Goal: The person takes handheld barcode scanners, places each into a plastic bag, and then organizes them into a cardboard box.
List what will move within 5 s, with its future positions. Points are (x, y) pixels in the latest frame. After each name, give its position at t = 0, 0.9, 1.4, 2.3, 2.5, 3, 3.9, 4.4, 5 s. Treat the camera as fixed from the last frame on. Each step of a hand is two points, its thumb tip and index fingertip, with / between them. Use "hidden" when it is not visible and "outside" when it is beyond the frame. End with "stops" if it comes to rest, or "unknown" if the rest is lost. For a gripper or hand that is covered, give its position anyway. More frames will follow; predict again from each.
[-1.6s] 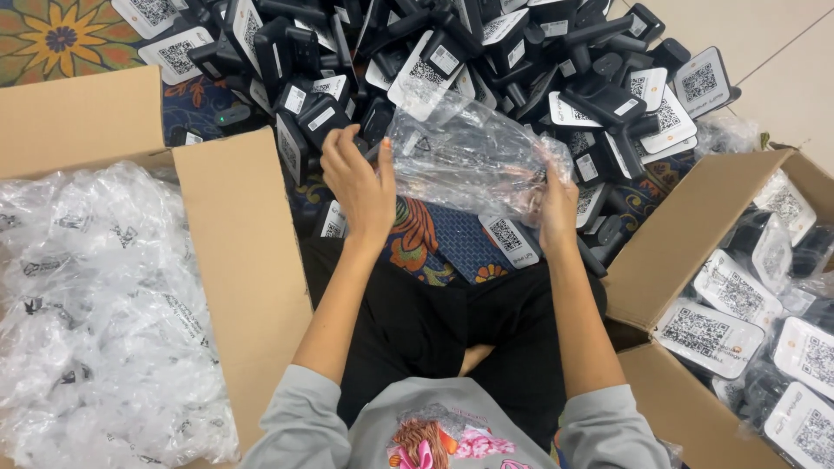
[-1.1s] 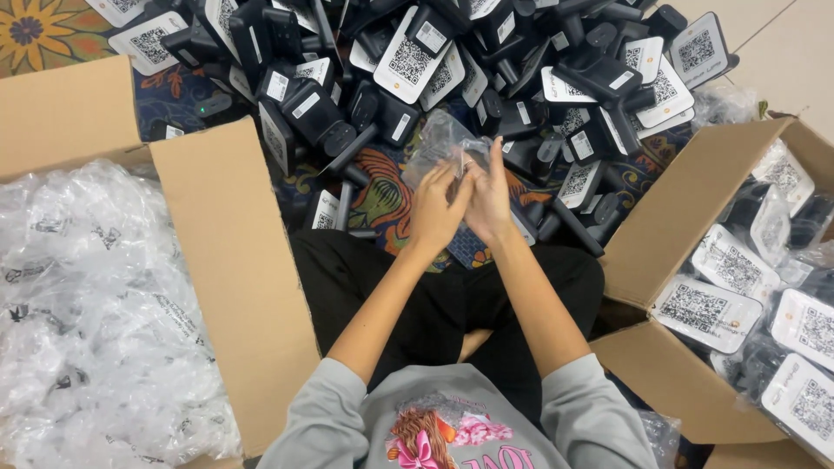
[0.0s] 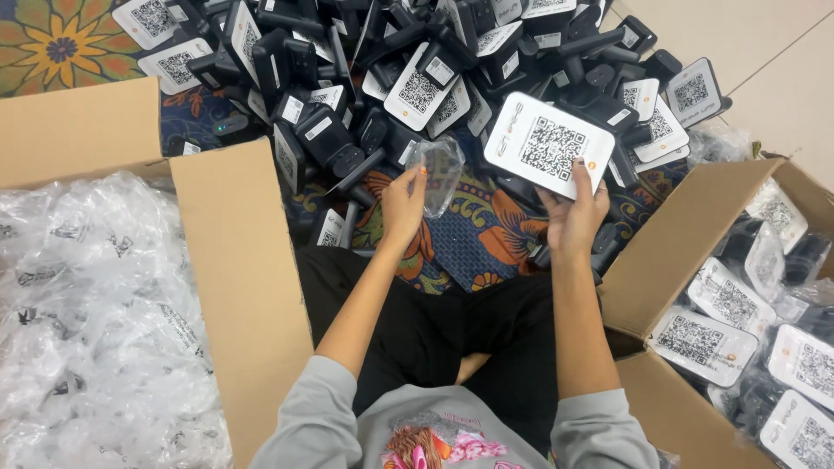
black scanner with white QR face: (549, 146) (464, 190) (444, 170) (456, 166) (450, 171) (416, 184) (395, 178) (421, 167) (662, 214)
clear plastic bag: (438, 173) (405, 156) (405, 138) (457, 189) (458, 195) (437, 200) (397, 183) (420, 171) (671, 215)
left hand: (424, 170)/(422, 164) (435, 178)/(440, 157) (484, 229)/(498, 207) (479, 284)/(487, 254) (457, 281)/(462, 236) (439, 201)/(451, 174) (442, 193)/(463, 172) (451, 202)/(476, 173) (592, 264)/(599, 145)
right hand: (579, 164)/(578, 163) (484, 209)/(480, 197) (482, 206)/(468, 195) (491, 178)/(469, 172) (509, 174)/(476, 157) (476, 173)/(464, 172) (465, 166)/(451, 156) (477, 150)/(455, 147) (675, 210)/(644, 197)

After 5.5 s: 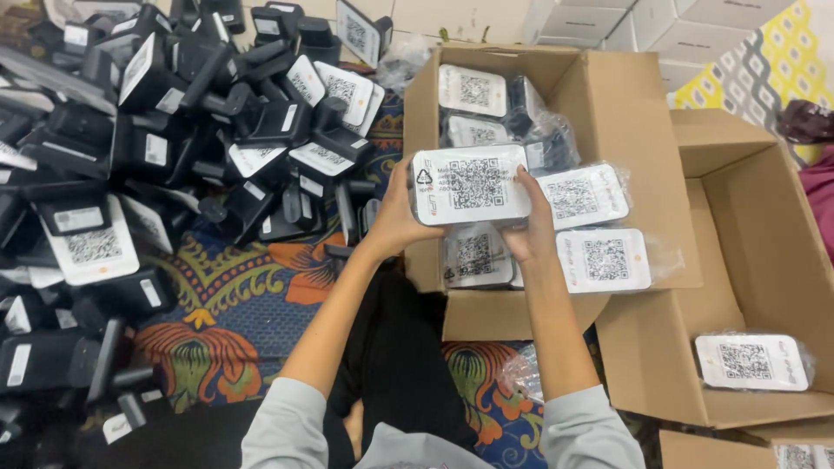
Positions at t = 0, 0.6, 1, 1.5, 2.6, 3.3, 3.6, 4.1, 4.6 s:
black scanner with white QR face: (470, 185) (551, 99) (543, 84) (546, 82) (504, 106) stops
clear plastic bag: (470, 185) (549, 99) (541, 84) (544, 80) (500, 106) stops
left hand: (448, 229)/(419, 153) (525, 133)/(517, 96) (523, 122)/(521, 81) (524, 122)/(534, 76) (169, 196)/(124, 171) outside outside outside outside
right hand: (520, 174)/(502, 168) (567, 111)/(570, 101) (541, 110)/(543, 105) (529, 107)/(557, 96) (210, 216)/(188, 171) outside outside outside outside

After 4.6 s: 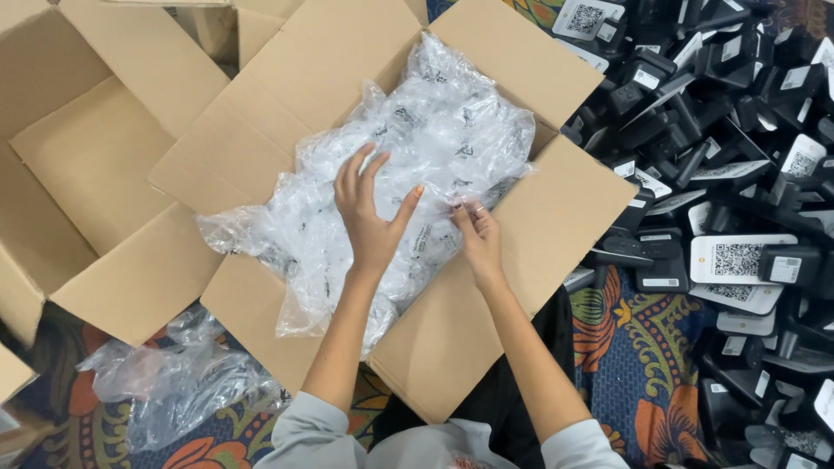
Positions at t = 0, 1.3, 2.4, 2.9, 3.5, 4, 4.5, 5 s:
clear plastic bag: (443, 215) (734, 357) (763, 423) (730, 407) (756, 407) (704, 407) (667, 369) (669, 387)
left hand: (420, 188)/(386, 155) (672, 298)/(651, 287) (716, 370)/(743, 289) (678, 319)/(705, 287) (678, 312)/(692, 293) (599, 277)/(602, 263) (588, 275)/(606, 262) (566, 298)/(608, 265)
right hand: (457, 208)/(449, 202) outside outside outside outside outside (627, 337)/(655, 332) (623, 354)/(644, 345)

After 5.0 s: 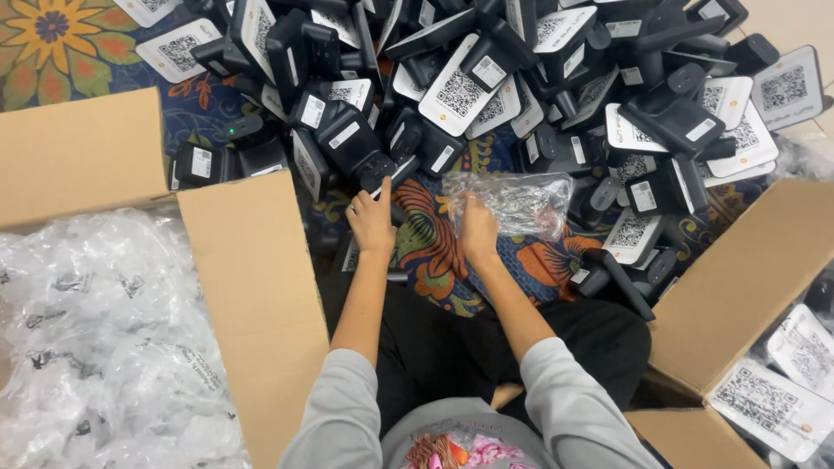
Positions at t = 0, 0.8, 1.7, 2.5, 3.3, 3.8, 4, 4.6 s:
black scanner with white QR face: (396, 180) (427, 183) (447, 192) (451, 258) (431, 244) (498, 252) (494, 249) (491, 251)
clear plastic bag: (508, 205) (525, 211) (526, 206) (540, 267) (517, 245) (559, 207) (532, 200) (520, 193)
left hand: (391, 228)/(384, 176) (442, 211)/(436, 198) (454, 226)/(433, 161) (469, 296)/(473, 219) (468, 265)/(427, 219) (486, 272)/(451, 212) (479, 268)/(443, 210) (463, 238)/(457, 245)
right hand: (465, 217)/(469, 195) (519, 232)/(523, 209) (525, 220)/(533, 201) (503, 244)/(498, 221) (451, 293)/(476, 275) (529, 225)/(517, 210) (518, 235)/(510, 219) (514, 239)/(500, 229)

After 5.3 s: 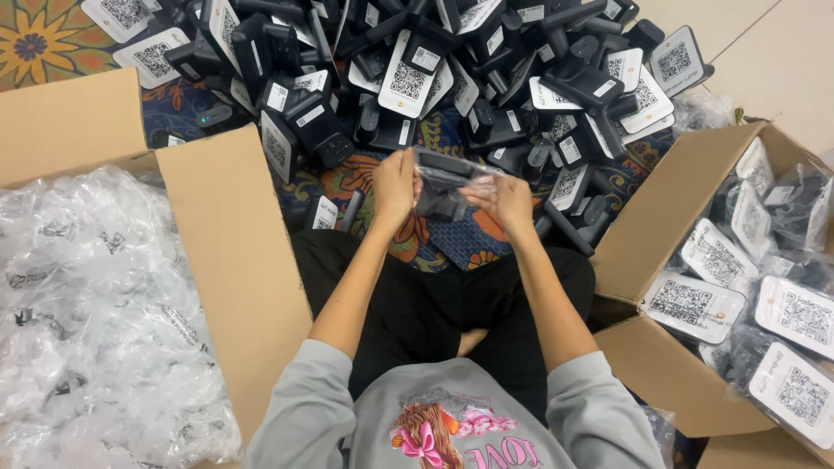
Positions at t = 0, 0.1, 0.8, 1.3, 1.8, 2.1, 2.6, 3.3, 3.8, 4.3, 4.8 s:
black scanner with white QR face: (444, 186) (453, 189) (458, 203) (455, 187) (490, 173) (569, 164) (717, 204) (804, 141) (797, 138) stops
clear plastic bag: (452, 182) (461, 182) (468, 190) (476, 186) (491, 173) (566, 164) (715, 207) (801, 144) (795, 139) stops
left hand: (410, 148)/(416, 175) (416, 140)/(420, 166) (488, 167)/(481, 156) (445, 195)/(427, 184) (479, 177)/(461, 148) (561, 168)/(535, 136) (695, 212)/(673, 185) (741, 205)/(752, 159) (747, 190)/(761, 161) (755, 182)/(765, 158) (751, 188)/(773, 161)
right hand: (497, 176)/(474, 180) (507, 161)/(486, 166) (470, 174)/(492, 136) (552, 138)/(527, 160) (526, 162)/(505, 164) (641, 164)/(606, 158) (692, 230)/(702, 220) (791, 162)/(800, 160) (790, 153)/(792, 159) (778, 150)/(777, 151) (772, 163)/(764, 172)

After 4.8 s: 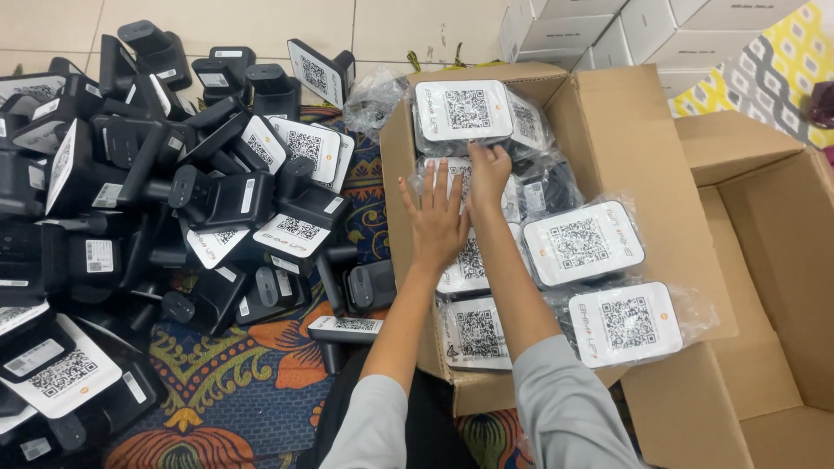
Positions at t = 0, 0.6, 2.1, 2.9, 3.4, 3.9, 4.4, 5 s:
left hand: (467, 207)/(459, 175) (389, 235)/(378, 194) outside outside outside outside outside outside
right hand: (472, 142)/(475, 146) (393, 218)/(402, 183) outside outside outside outside outside/(153, 448) (211, 416)/(202, 386)

